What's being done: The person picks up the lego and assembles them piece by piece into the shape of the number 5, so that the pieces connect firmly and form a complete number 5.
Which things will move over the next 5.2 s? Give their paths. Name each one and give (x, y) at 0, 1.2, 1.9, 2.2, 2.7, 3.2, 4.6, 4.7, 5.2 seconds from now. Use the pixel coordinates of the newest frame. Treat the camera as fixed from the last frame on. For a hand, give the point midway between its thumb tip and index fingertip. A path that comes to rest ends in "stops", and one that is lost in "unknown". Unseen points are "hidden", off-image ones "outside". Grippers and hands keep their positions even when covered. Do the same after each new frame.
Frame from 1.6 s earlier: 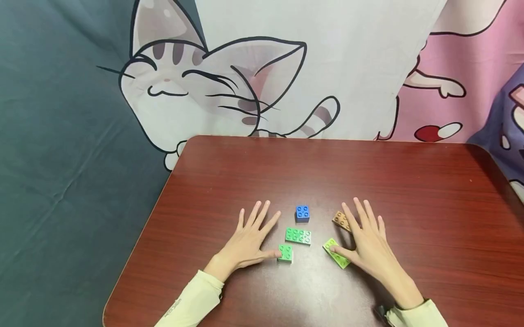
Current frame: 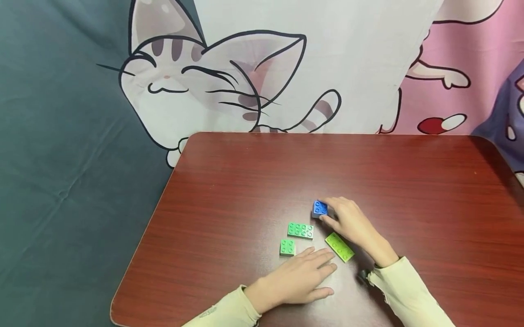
blue square brick: (320, 209) (345, 233) (345, 239) (341, 239) (336, 241) (334, 241) stops
lime green flat plate: (339, 247) (330, 247) (328, 244) (327, 244) (323, 244) stops
left hand: (334, 279) (329, 256) (315, 244) (316, 245) (315, 244) (315, 244) (330, 239) stops
right hand: (320, 208) (348, 234) (348, 242) (343, 243) (338, 244) (336, 243) (341, 242) stops

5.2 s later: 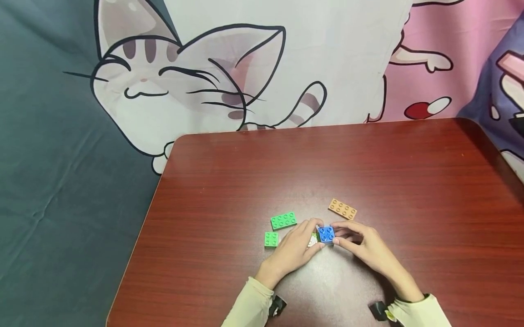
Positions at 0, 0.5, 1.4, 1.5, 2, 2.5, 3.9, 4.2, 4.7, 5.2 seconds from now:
blue square brick: (326, 234) (327, 234) (328, 236) (328, 236) (327, 237) (326, 238) (326, 241) (325, 242) (324, 249) (324, 249)
lime green flat plate: (314, 240) (315, 239) (315, 241) (315, 240) (315, 241) (313, 243) (312, 247) (310, 244) (310, 250) (311, 251)
long green brick: (283, 221) (283, 221) (283, 221) (283, 221) (283, 221) (283, 221) (292, 222) (297, 228) (316, 244) (321, 243)
left hand: (324, 236) (325, 238) (325, 240) (325, 239) (325, 239) (280, 226) (285, 223) (290, 229) (308, 239) (314, 240)

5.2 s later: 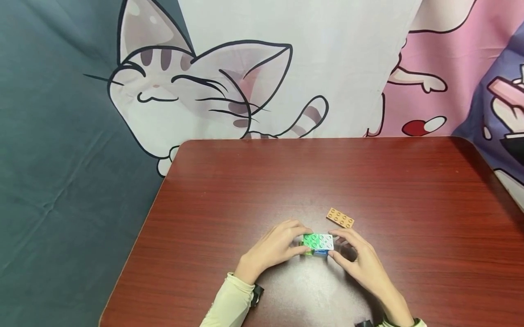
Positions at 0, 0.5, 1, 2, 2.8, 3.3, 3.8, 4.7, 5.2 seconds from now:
left hand: (312, 243) (309, 241) (307, 244) (307, 244) (307, 244) (307, 243) (307, 244) (308, 244) (279, 240)

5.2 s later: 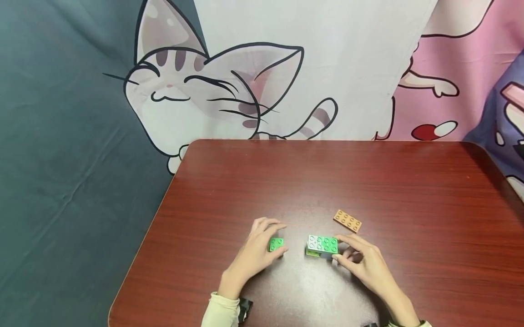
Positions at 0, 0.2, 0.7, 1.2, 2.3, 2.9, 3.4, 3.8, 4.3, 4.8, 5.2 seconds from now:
green square brick: (277, 245) (277, 245) (278, 244) (284, 237) (302, 233) (311, 237) (314, 236) stops
left hand: (287, 239) (281, 244) (277, 246) (284, 241) (303, 237) (312, 241) (316, 241) (316, 240) (312, 229) (314, 229) (316, 234)

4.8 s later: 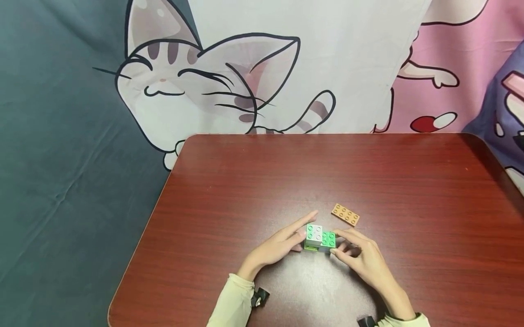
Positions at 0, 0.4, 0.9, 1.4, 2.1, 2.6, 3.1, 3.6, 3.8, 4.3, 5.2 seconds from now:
right hand: (333, 244) (333, 244) (333, 244) (333, 244) (333, 244) (333, 245) (333, 244) (334, 245) (334, 244) (355, 229) (354, 221)

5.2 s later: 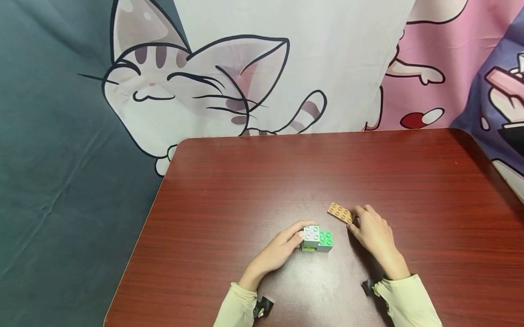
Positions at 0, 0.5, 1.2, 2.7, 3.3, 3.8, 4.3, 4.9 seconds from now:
tan flat plate: (341, 213) (344, 212) (340, 214) (324, 230) stops
right hand: (350, 219) (354, 217) (353, 220) (336, 234) stops

